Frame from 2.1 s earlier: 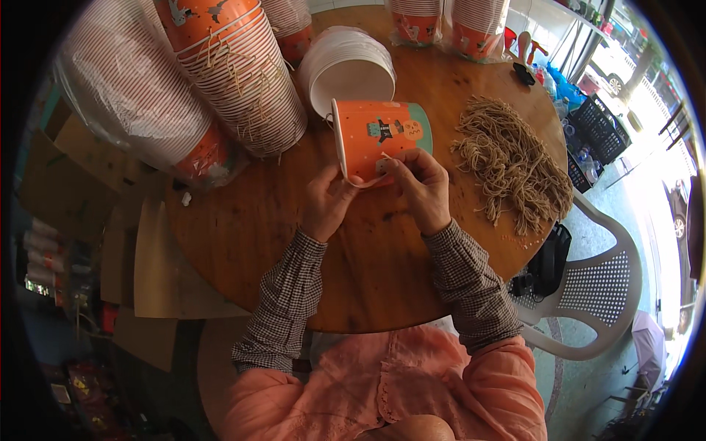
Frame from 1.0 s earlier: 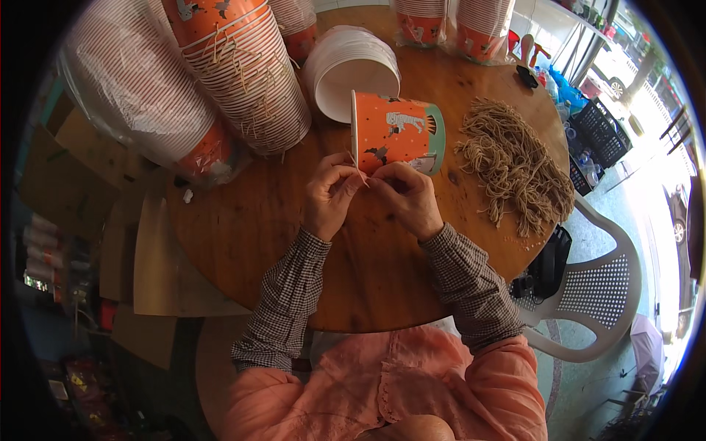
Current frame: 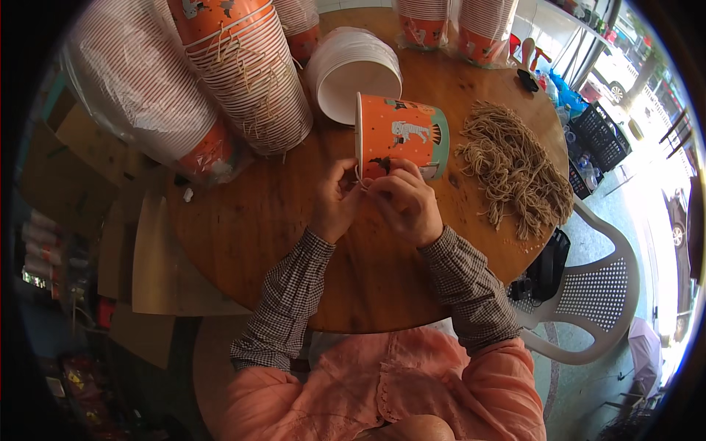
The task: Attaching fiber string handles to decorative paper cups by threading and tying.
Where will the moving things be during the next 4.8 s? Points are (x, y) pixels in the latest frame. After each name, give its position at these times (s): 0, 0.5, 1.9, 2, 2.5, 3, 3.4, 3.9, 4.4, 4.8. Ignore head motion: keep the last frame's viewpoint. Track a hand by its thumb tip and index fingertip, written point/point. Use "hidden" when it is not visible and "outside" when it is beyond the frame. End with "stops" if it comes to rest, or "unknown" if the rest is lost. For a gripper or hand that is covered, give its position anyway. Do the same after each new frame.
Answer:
orange printed paper cup: (399, 137) (384, 133) (398, 134) (398, 133) (398, 133) (393, 132) (387, 132) (386, 123) (387, 154) (384, 157)
tan fiber string: (360, 180) (363, 184) (378, 174) (377, 173) (371, 176) (376, 176) (375, 174) (366, 174) (382, 171) (381, 164)
left hand: (367, 176)/(365, 166) (372, 183)/(371, 159) (377, 179)/(377, 169) (377, 179)/(377, 170) (380, 181)/(378, 159) (377, 181)/(380, 170) (374, 179)/(373, 174) (364, 175)/(363, 171) (374, 164)/(376, 159) (383, 166)/(389, 157)
right hand: (379, 191)/(378, 187) (369, 207)/(363, 200) (395, 172)/(399, 168) (395, 171)/(399, 168) (393, 171)/(399, 170) (390, 176)/(394, 170) (385, 182)/(390, 171) (394, 166)/(385, 157) (401, 187)/(397, 172) (392, 179)/(392, 170)

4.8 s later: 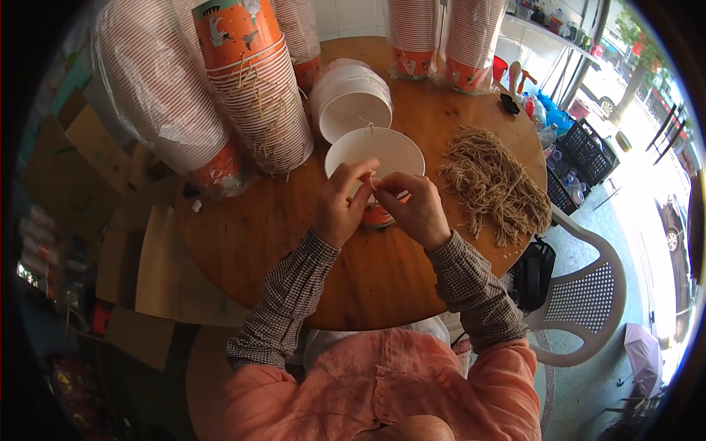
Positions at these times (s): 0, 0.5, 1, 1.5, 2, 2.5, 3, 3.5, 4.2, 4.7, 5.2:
orange printed paper cup: (375, 174) (376, 173) (375, 177) (387, 183) (389, 182) (389, 182) (387, 183) (385, 181) (379, 177) stops
tan fiber string: (372, 180) (369, 171) (367, 170) (376, 175) (378, 177) (377, 178) (377, 180) (387, 171) (386, 172) (378, 171) (383, 165)
right hand: (381, 193)/(381, 186) (384, 189)/(385, 184) (387, 190)/(385, 182) (381, 177)/(376, 167) (391, 188)/(385, 177) (392, 182)/(388, 171) (386, 178)/(381, 170) (408, 161)/(409, 155) (400, 160)/(399, 156) (398, 178)/(397, 163) (399, 170)/(398, 162)

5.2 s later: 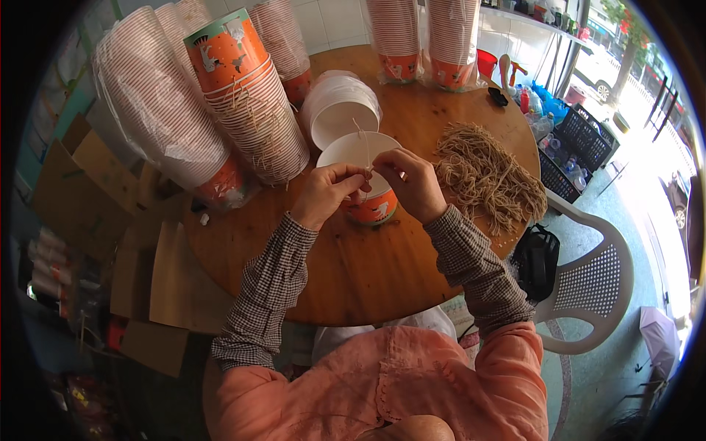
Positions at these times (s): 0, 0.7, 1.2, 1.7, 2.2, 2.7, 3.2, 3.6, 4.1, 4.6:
orange printed paper cup: (364, 178) (364, 178) (363, 178) (363, 178) (350, 176) (356, 173) (366, 177) (366, 177) (366, 177) (361, 178)
tan fiber string: (368, 165) (364, 169) (364, 167) (363, 162) (351, 162) (361, 161) (368, 159) (370, 163) (368, 164) (359, 162)
left hand: (363, 175)/(370, 174) (359, 171)/(363, 175) (358, 169)/(364, 175) (356, 171)/(362, 175) (350, 164)/(358, 174) (349, 163)/(358, 171) (364, 170)/(371, 177) (359, 169)/(367, 179) (362, 169)/(370, 175) (349, 167)/(351, 158)
right hand: (384, 169)/(382, 162) (375, 170)/(371, 156) (376, 166)/(372, 153) (321, 305)/(280, 303) (296, 262)/(277, 247) (374, 169)/(370, 161) (380, 150)/(376, 144) (380, 171)/(377, 168) (376, 169)/(371, 163) (379, 160)/(377, 155)

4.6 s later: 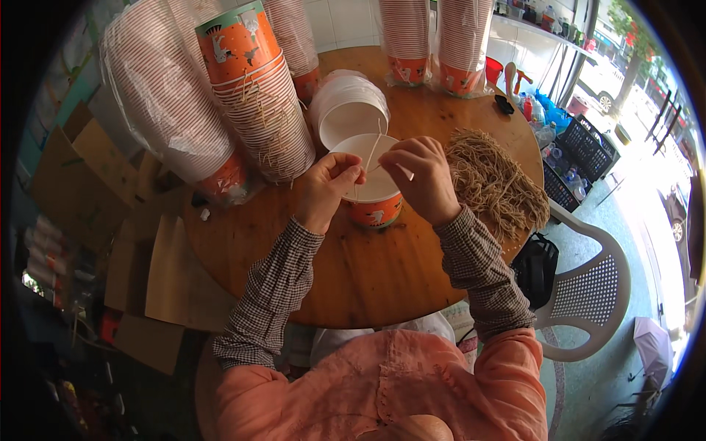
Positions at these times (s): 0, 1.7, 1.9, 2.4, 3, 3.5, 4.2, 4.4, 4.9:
orange printed paper cup: (371, 180) (374, 188) (373, 189) (372, 188) (379, 193) (379, 193) (376, 191) (373, 193) (379, 199)
tan fiber string: (370, 163) (368, 182) (366, 183) (362, 179) (371, 186) (375, 188) (381, 187) (378, 188) (387, 197)
left hand: (359, 168)/(361, 159) (360, 177)/(357, 159) (360, 175)/(355, 156) (355, 174)/(357, 164) (366, 180)/(363, 158) (370, 188)/(368, 164) (367, 207)/(366, 190) (372, 199)/(370, 184) (377, 211)/(372, 207)
right hand: (391, 163)/(389, 158) (374, 179)/(376, 175) (373, 182)/(376, 177) (374, 182)/(373, 174) (379, 178)/(374, 170) (389, 181)/(382, 173) (394, 177)/(392, 176) (392, 175)/(391, 175) (390, 167)/(391, 155)

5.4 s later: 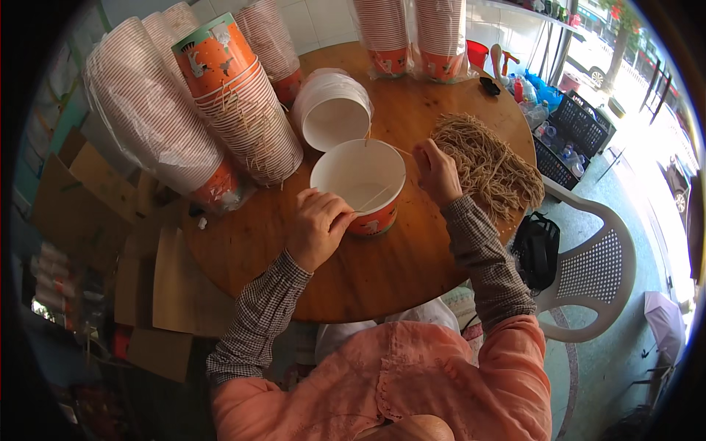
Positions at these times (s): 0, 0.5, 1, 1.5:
orange printed paper cup: (360, 184) (353, 181) (203, 11) (214, 46)
tan fiber string: (392, 176) (361, 135) hidden hidden
left hand: (354, 212)/(346, 213) (380, 203)/(372, 196) (179, 42)/(187, 45) (195, 77)/(181, 73)
right hand: (417, 154)/(419, 152) (398, 248)/(392, 232) (407, 239)/(403, 228) (406, 243)/(403, 233)

